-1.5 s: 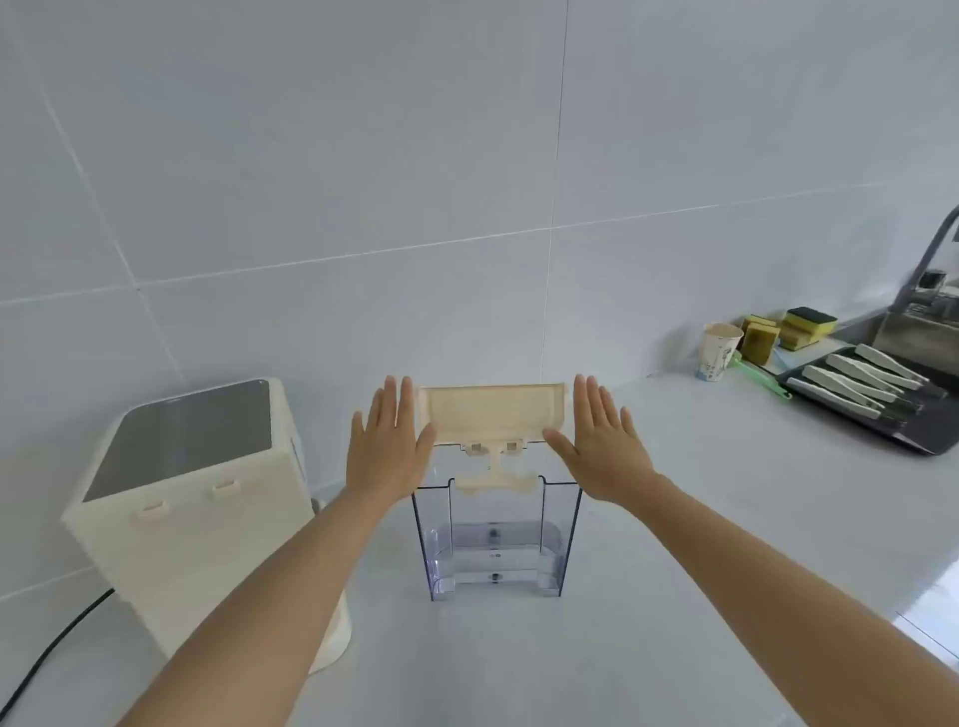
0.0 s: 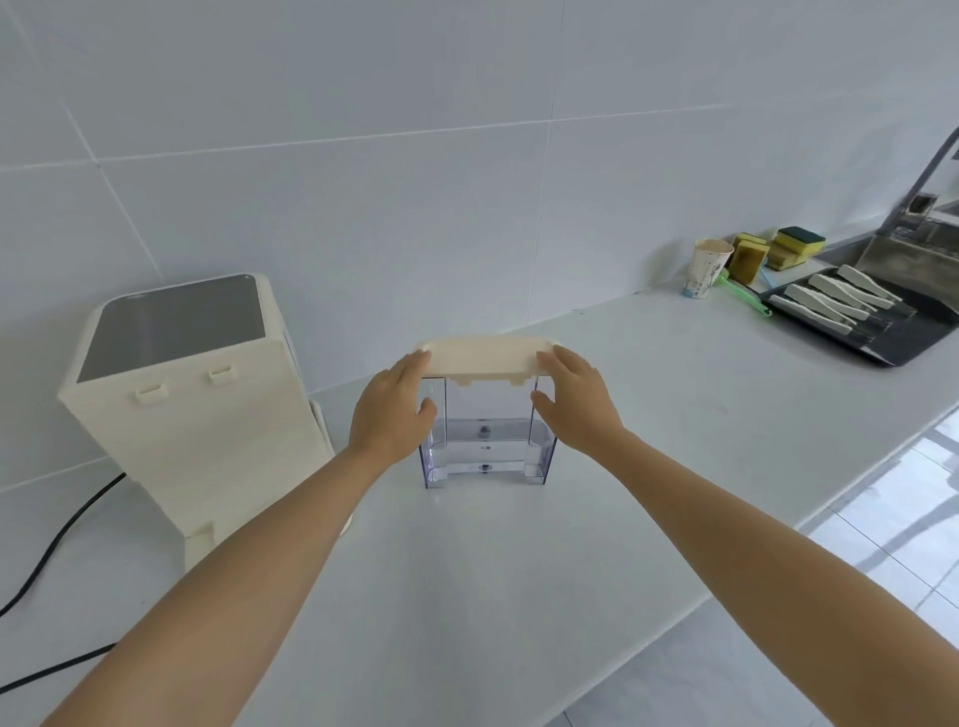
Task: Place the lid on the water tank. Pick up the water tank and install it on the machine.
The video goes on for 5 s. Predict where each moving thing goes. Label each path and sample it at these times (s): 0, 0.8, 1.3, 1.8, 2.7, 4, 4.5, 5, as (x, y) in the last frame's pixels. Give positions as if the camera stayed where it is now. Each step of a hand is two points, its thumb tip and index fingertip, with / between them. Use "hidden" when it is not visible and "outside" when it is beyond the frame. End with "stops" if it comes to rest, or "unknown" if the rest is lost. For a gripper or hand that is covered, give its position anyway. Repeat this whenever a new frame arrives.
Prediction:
cream tank lid: (485, 357) (485, 356) (487, 358) (482, 376) (448, 390) (440, 391) (372, 338) (200, 284)
clear plastic water tank: (487, 427) (487, 427) (488, 427) (486, 450) (448, 469) (452, 463) (393, 427) (257, 400)
left hand: (422, 397)/(422, 351) (440, 425)/(378, 386) (470, 398)/(401, 386) (463, 351)/(440, 358) (469, 348)/(471, 340) (452, 478)/(403, 466) (362, 450)/(308, 431) (193, 431)/(153, 414)
right hand: (540, 386)/(536, 358) (545, 341)/(565, 331) (539, 352)/(538, 356) (519, 392)/(537, 409) (462, 447)/(485, 464) (487, 455)/(463, 400) (417, 428)/(434, 382) (266, 396)/(308, 345)

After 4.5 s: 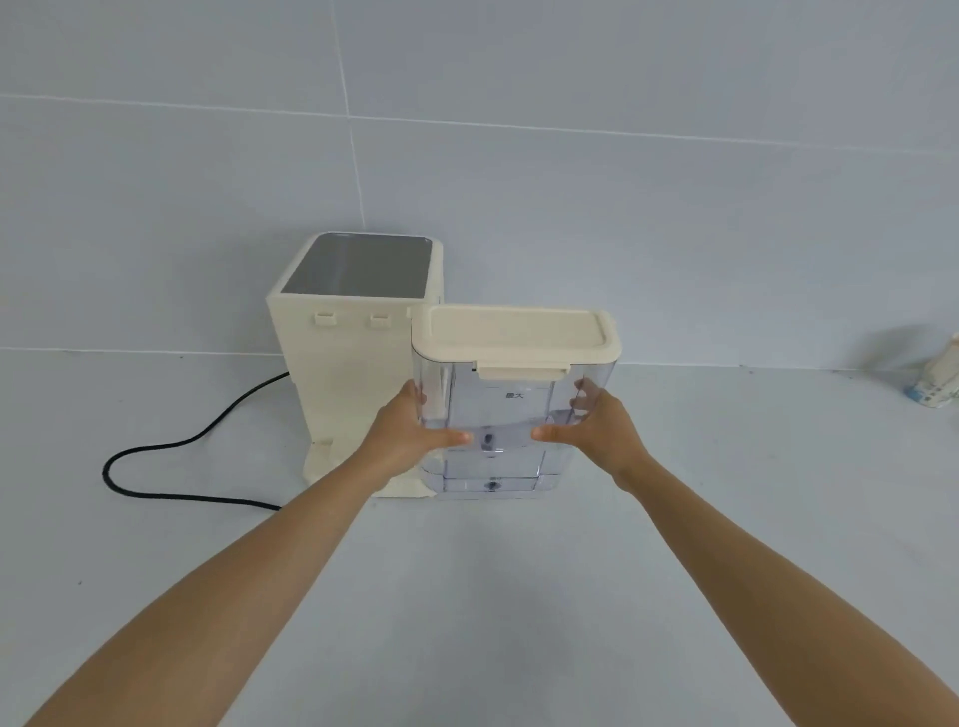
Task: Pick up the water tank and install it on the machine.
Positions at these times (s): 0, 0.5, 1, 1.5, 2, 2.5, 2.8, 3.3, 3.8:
cream tank lid: (515, 331) (390, 240) (343, 226) (353, 240) (350, 253) (353, 297) (357, 316) (363, 323) (364, 323)
clear plastic water tank: (505, 421) (390, 351) (350, 331) (356, 342) (351, 351) (354, 383) (358, 397) (362, 403) (363, 404)
left hand: (470, 433)/(431, 396) (344, 363)/(323, 337) (304, 347)/(304, 317) (311, 358)/(303, 341) (303, 365)/(289, 350) (314, 396)/(306, 364) (319, 409)/(314, 374) (321, 414)/(321, 369) (320, 418)/(316, 387)
right hand: (527, 433)/(560, 393) (408, 354)/(457, 319) (363, 332)/(415, 305) (365, 343)/(414, 314) (361, 354)/(409, 323) (365, 387)/(412, 355) (365, 401)/(415, 367) (368, 408)/(420, 374) (371, 414)/(414, 382)

